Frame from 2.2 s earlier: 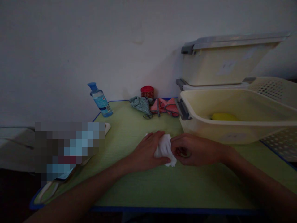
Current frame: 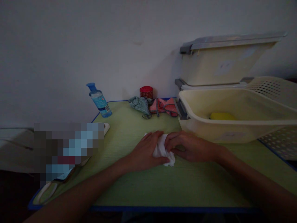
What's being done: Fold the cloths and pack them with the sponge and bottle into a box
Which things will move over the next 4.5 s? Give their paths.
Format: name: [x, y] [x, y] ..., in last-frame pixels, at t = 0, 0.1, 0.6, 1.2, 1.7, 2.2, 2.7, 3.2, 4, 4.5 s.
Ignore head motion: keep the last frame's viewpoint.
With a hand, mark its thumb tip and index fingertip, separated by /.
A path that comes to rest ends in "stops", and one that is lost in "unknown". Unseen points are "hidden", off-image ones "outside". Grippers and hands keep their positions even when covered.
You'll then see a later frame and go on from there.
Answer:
left hand: [169, 162]/[167, 135] [169, 161]/[167, 135] [165, 150]/[163, 131] [148, 150]/[149, 150] [148, 150]/[150, 151] [151, 163]/[154, 161] [153, 159]/[157, 162] [152, 160]/[157, 162] [147, 159]/[153, 161] [158, 147]/[161, 136]
right hand: [171, 151]/[168, 157] [167, 149]/[166, 154] [162, 153]/[163, 157] [163, 153]/[158, 156] [163, 153]/[158, 157] stops

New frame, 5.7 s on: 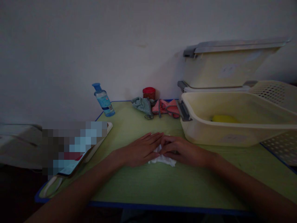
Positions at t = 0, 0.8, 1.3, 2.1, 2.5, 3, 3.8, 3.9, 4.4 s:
left hand: [160, 155]/[164, 140] [158, 165]/[158, 148] [154, 158]/[153, 159] [153, 153]/[156, 155] [156, 151]/[156, 154] [152, 152]/[155, 156] [156, 154]/[162, 139] stops
right hand: [163, 154]/[156, 158] [163, 153]/[159, 156] [164, 154]/[160, 157] [164, 154]/[159, 157] [164, 154]/[161, 157] [164, 152]/[160, 155] [162, 154]/[161, 154] stops

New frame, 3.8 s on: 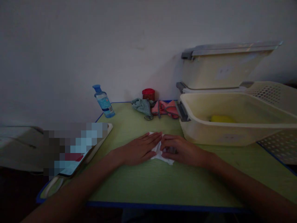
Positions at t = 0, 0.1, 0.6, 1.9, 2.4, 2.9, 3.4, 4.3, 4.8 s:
white cloth: [159, 149] [158, 149] [159, 149] [165, 149] [163, 146] [159, 146] stops
left hand: [156, 154]/[162, 139] [157, 154]/[162, 139] [157, 154]/[162, 140] [165, 154]/[168, 140] [163, 151]/[165, 136] [153, 138]/[158, 138] [154, 140]/[157, 140] [151, 140]/[155, 140] [149, 140]/[156, 141]
right hand: [162, 154]/[161, 154] [162, 154]/[161, 154] [163, 154]/[162, 156] [173, 136]/[166, 138] [173, 139]/[164, 140] [174, 139]/[165, 140] [174, 140]/[167, 140] [171, 140]/[167, 144] [170, 141]/[167, 144]

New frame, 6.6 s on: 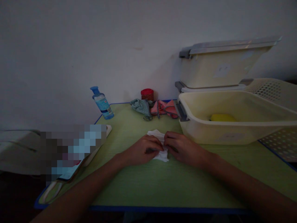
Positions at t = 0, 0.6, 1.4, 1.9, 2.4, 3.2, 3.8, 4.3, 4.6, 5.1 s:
left hand: [160, 151]/[165, 154] [161, 152]/[165, 155] [160, 152]/[162, 154] [155, 144]/[156, 145] [154, 145]/[156, 146] [155, 145]/[157, 147] [154, 146]/[156, 148] [157, 159]/[155, 151] [153, 151]/[154, 149] [151, 150]/[153, 150]
right hand: [166, 146]/[165, 151] [167, 147]/[166, 151] [166, 150]/[165, 149] [162, 161]/[162, 157] [165, 158]/[162, 156] [166, 154]/[161, 152] [166, 163]/[163, 155] [166, 154]/[163, 154] [165, 156]/[162, 152] [164, 150]/[161, 150]

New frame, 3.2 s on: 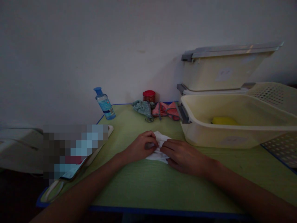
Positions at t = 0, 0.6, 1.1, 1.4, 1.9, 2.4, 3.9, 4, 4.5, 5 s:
left hand: [156, 146]/[158, 149] [155, 147]/[157, 150] [158, 161]/[156, 152] [154, 152]/[155, 151] [152, 151]/[154, 151] [154, 150]/[160, 153] [157, 142]/[159, 138] [157, 139]/[157, 138] [157, 135]/[159, 132] [157, 133]/[158, 131]
right hand: [167, 156]/[162, 154] [167, 165]/[164, 157] [167, 156]/[164, 155] [166, 158]/[163, 154] [165, 152]/[162, 152] [163, 152]/[160, 153] [164, 141]/[166, 147] [165, 141]/[166, 147] [165, 141]/[166, 147] [167, 141]/[165, 139]

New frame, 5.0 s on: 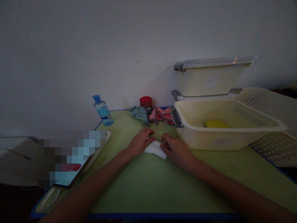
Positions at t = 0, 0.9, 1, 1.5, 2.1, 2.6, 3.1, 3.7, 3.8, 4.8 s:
white cloth: [155, 149] [158, 151] [159, 151] [158, 145] [164, 154] [166, 155] [168, 155] [167, 153] [168, 152] [166, 149]
left hand: [154, 137]/[154, 136] [159, 157]/[164, 143] [159, 157]/[163, 143] [158, 149]/[161, 149] [176, 161]/[176, 152] [177, 173]/[177, 155] [177, 175]/[179, 159] [178, 170]/[179, 159] [177, 167]/[180, 159] [176, 162]/[177, 164]
right hand: [163, 145]/[162, 143] [160, 147]/[159, 149] [160, 154]/[158, 148] [164, 146]/[161, 144] [158, 148]/[149, 148] [161, 139]/[152, 147] [162, 134]/[159, 145] [163, 133]/[158, 144] [164, 132]/[159, 143] [159, 152]/[150, 146]

